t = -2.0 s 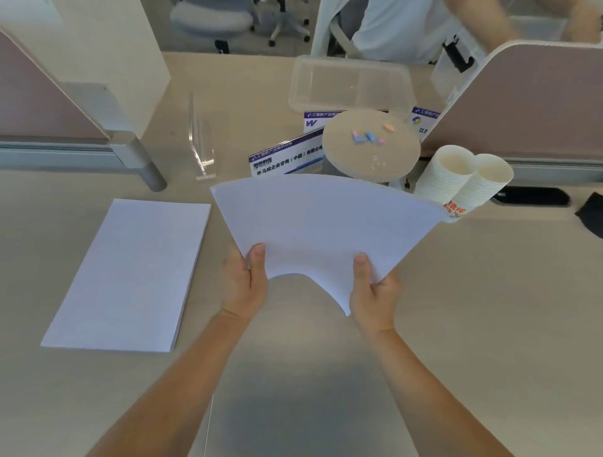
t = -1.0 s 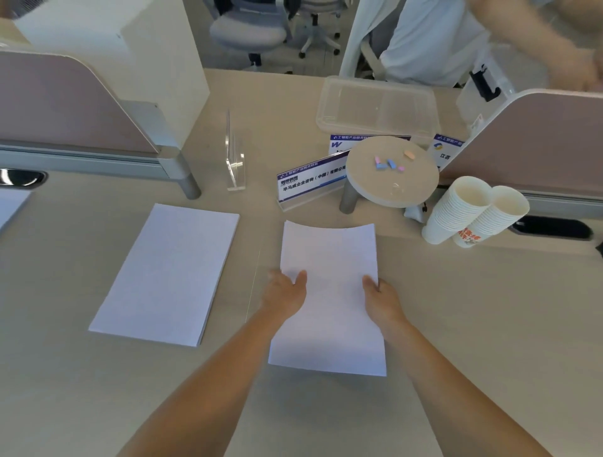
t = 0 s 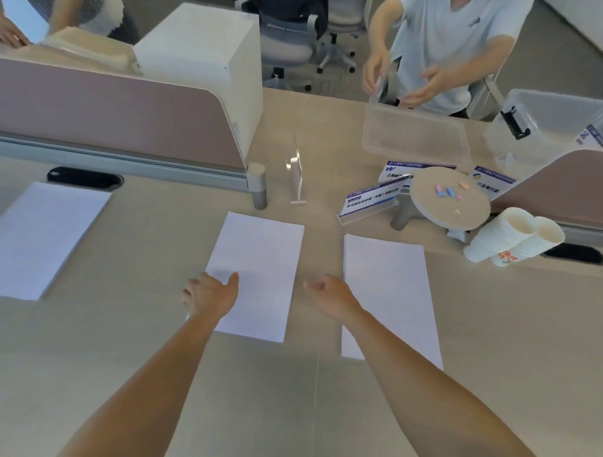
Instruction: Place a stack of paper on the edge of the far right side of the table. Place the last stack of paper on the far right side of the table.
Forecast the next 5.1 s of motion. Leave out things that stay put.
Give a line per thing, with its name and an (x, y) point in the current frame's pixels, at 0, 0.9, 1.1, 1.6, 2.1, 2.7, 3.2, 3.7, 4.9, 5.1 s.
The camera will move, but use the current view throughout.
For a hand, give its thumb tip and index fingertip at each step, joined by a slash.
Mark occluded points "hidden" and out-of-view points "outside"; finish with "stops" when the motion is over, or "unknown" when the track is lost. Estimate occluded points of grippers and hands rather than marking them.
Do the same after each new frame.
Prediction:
stack of white paper: hidden outside outside outside outside outside outside outside (429, 314) (540, 348)
left hand: (234, 275)/(205, 282) (167, 288)/(170, 300) (68, 320)/(70, 335) outside outside outside outside outside (372, 310)/(370, 303) (461, 343)/(457, 334)
right hand: (307, 283)/(318, 296) (240, 284)/(247, 300) (136, 299)/(138, 318) outside outside outside outside outside (468, 395)/(453, 397) outside

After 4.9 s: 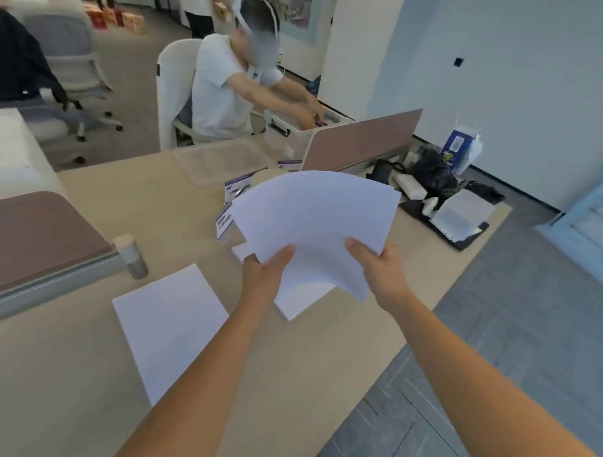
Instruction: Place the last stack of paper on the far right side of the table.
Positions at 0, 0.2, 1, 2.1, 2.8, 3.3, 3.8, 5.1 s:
stack of white paper: (316, 231) (358, 218) (396, 224) (407, 214) (411, 218) (408, 218) (408, 214) (407, 198)
left hand: (293, 249)/(290, 246) (335, 239)/(331, 237) (391, 232)/(385, 224) (404, 213)/(400, 208) (405, 217)/(396, 208) (402, 214)/(401, 213) (401, 205)/(404, 204) (387, 174)/(381, 177)
right hand: (348, 242)/(344, 246) (387, 217)/(385, 220) (414, 215)/(415, 215) (420, 207)/(422, 202) (434, 198)/(423, 194) (438, 183)/(422, 201) (441, 173)/(426, 190) (416, 168)/(409, 175)

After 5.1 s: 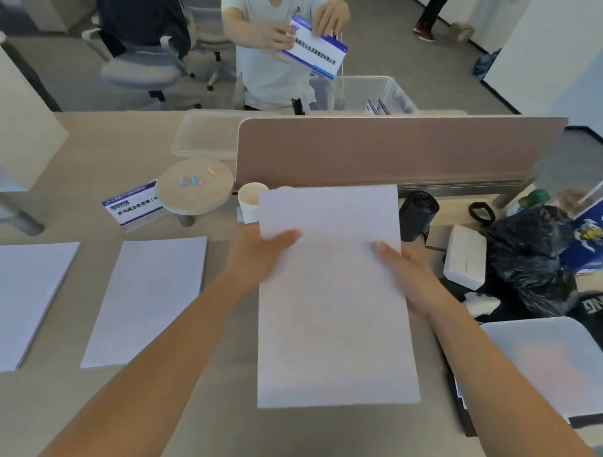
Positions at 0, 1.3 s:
stack of white paper: (334, 292) (356, 286)
left hand: (299, 232)/(293, 232) (310, 261)/(301, 279)
right hand: (374, 243)/(362, 250) (383, 265)/(398, 266)

